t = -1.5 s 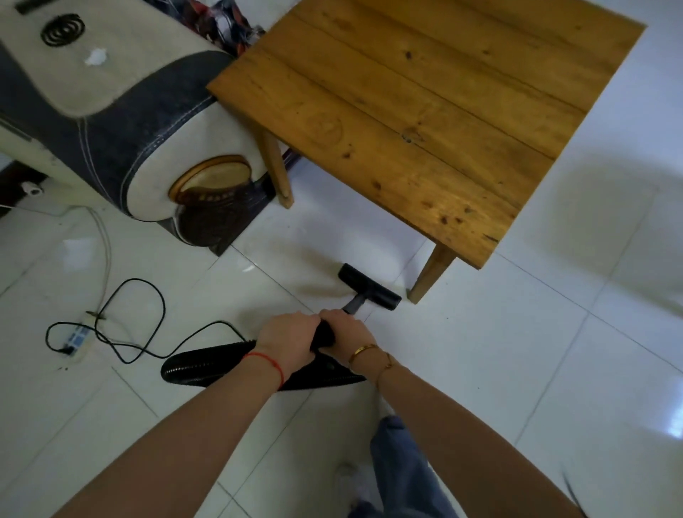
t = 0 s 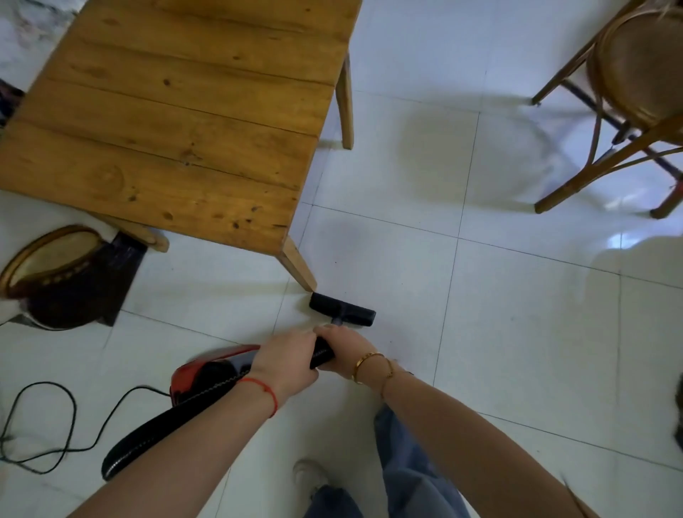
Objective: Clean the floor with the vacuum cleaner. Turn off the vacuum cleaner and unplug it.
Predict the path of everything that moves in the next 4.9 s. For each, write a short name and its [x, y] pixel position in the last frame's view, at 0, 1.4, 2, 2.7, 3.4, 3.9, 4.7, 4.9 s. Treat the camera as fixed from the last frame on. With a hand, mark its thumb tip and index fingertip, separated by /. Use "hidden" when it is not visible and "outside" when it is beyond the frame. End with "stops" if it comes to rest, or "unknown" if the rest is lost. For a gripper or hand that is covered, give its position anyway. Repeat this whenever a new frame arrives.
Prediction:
black vacuum hose with wand and floor nozzle: [321, 349] [381, 196] [335, 296] [197, 400] [169, 358] [179, 339] [193, 356] [200, 347]
left hand: [311, 361]/[316, 339] [377, 199]/[371, 191] [324, 301]/[320, 285] [149, 415]/[156, 393] [63, 407]/[50, 398] [100, 407]/[95, 415] [171, 421]/[179, 402] [170, 419]/[177, 401]
right hand: [316, 360]/[313, 345] [378, 204]/[371, 196] [331, 305]/[327, 294] [232, 401]/[233, 392] [208, 388]/[212, 373] [203, 379]/[207, 368] [178, 430]/[210, 369] [192, 412]/[215, 368]

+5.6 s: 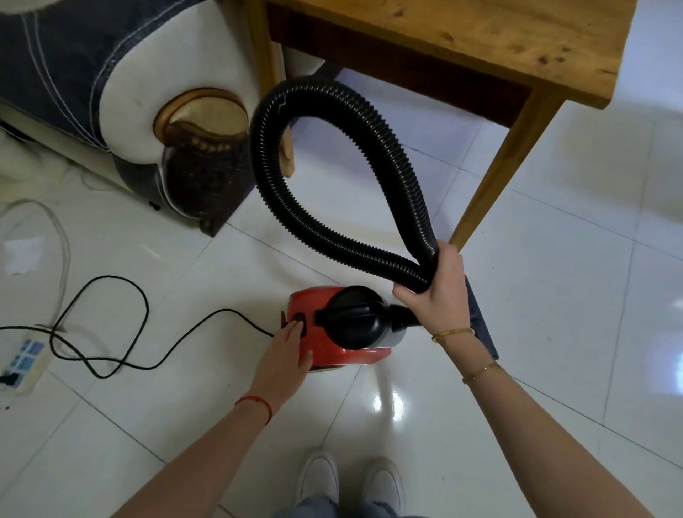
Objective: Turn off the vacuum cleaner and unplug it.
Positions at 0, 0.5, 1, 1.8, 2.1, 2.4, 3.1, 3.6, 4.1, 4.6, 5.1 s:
red and black vacuum cleaner: [339, 327] [339, 327] [339, 327] [344, 329] [341, 325] [323, 316] [223, 272] [224, 267] [225, 262] [229, 260] [228, 242]
black vacuum hose with wand and floor nozzle: [411, 214] [399, 227] [400, 229] [402, 232] [401, 217] [385, 177] [191, 70] [181, 58] [170, 67] [171, 71] [154, 70]
left hand: [311, 345]/[300, 317] [307, 340]/[300, 318] [297, 337]/[302, 323] [349, 331]/[341, 309] [348, 321]/[349, 310] [321, 304]/[324, 295] [187, 247]/[191, 236] [190, 238]/[190, 230] [192, 231]/[191, 225] [192, 224]/[185, 219] [149, 245]/[138, 230]
right hand: [397, 282]/[422, 247] [380, 286]/[403, 257] [377, 284]/[401, 260] [378, 285]/[404, 261] [379, 276]/[402, 250] [356, 240]/[380, 211] [176, 139]/[200, 101] [175, 120]/[194, 90] [161, 133]/[181, 71] [156, 144]/[191, 70] [133, 154]/[124, 128]

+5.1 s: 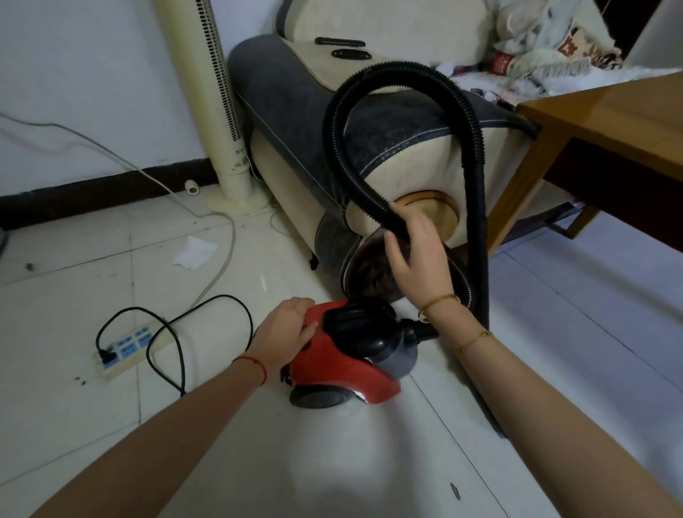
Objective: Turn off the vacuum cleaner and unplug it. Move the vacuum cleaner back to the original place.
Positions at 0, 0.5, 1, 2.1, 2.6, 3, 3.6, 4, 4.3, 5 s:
black vacuum hose with wand and floor nozzle: [473, 166] [473, 235] stops
black power cord with plug: [165, 336] [165, 336] [165, 336] [194, 357] [190, 360] [184, 364] [208, 353] [236, 357] [247, 355] [259, 353]
left hand: [316, 316]/[314, 295] [155, 361]/[151, 340] [67, 369]/[56, 349] [106, 358]/[102, 348] [101, 360]/[98, 355] [101, 363]/[96, 353] [154, 350]/[138, 356] [207, 353]/[156, 342] [238, 353]/[211, 331] [249, 361]/[241, 359]
right hand: [387, 230]/[394, 203] [219, 309]/[224, 297] [112, 301]/[124, 292] [90, 346]/[110, 341] [93, 345]/[96, 344] [88, 337]/[95, 342] [161, 304]/[160, 314] [229, 314]/[228, 302] [245, 317]/[246, 304] [267, 296]/[257, 290]

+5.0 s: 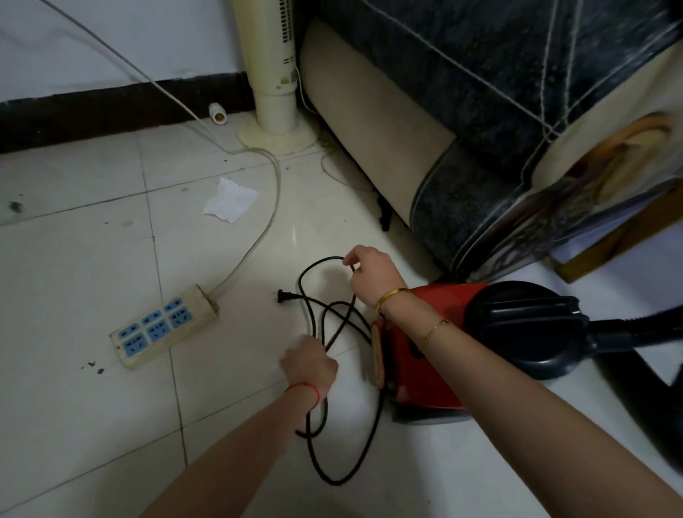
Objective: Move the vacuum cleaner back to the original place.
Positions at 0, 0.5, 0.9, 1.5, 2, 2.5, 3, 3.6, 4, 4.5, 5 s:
red and black vacuum cleaner: [480, 344] [480, 344] [480, 344] [442, 350] [441, 344] [441, 342] [446, 343] [448, 354] [442, 387] [463, 430] hidden
black vacuum hose with wand and floor nozzle: [646, 358] [646, 358] [646, 358] [646, 358] outside outside outside outside outside hidden hidden
black power cord with plug: [333, 342] [348, 290] [412, 300] [430, 295] [445, 294] [458, 286] [455, 285] [458, 279] [448, 257] hidden hidden
left hand: [326, 355]/[314, 350] [360, 275]/[353, 272] [507, 310]/[506, 261] [532, 333]/[531, 296] [517, 315]/[539, 295] [526, 303]/[538, 271] [537, 306]/[537, 274] [536, 321]/[543, 285] [610, 328]/[629, 256] unknown
right hand: [366, 273]/[347, 262] [413, 229]/[391, 224] [546, 216]/[523, 206] [622, 261]/[631, 265] outside outside outside outside outside unknown

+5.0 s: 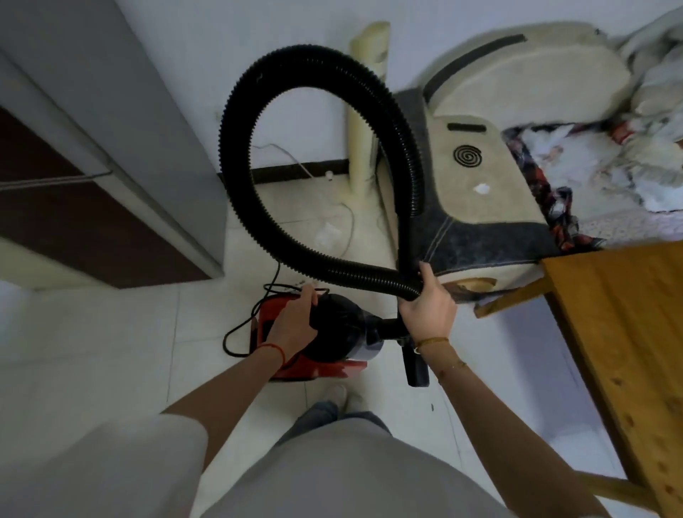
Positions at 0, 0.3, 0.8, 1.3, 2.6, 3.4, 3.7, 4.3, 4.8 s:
red and black vacuum cleaner: [315, 336] [260, 373] [84, 483] outside outside outside hidden hidden outside
black vacuum hose with wand and floor nozzle: [409, 214] [316, 219] [19, 292] outside hidden hidden hidden hidden outside
black power cord with plug: [261, 302] [186, 360] outside outside outside hidden hidden hidden outside
left hand: [309, 325]/[316, 303] [249, 359]/[246, 341] [60, 479]/[42, 460] outside outside unknown
right hand: [405, 294]/[417, 264] [335, 295]/[336, 277] [114, 352]/[106, 328] outside outside unknown

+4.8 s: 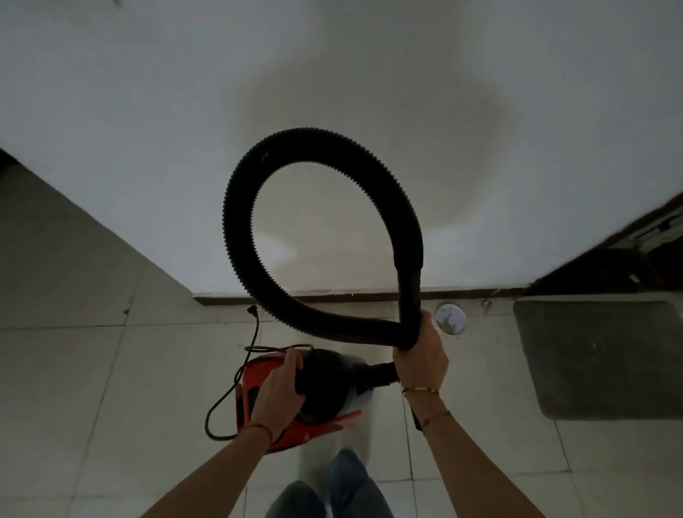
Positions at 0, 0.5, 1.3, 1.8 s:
red and black vacuum cleaner: [302, 395] [315, 337] [315, 344] [311, 343]
black vacuum hose with wand and floor nozzle: [408, 262] [377, 265] [341, 285] [348, 277]
black power cord with plug: [245, 363] [277, 325] [285, 327] [281, 331]
left hand: [296, 392]/[303, 365] [309, 339]/[314, 324] [309, 340]/[312, 335] [309, 345]/[304, 329]
right hand: [402, 339]/[411, 316] [376, 311]/[382, 295] [357, 319]/[361, 308] [349, 320]/[365, 299]

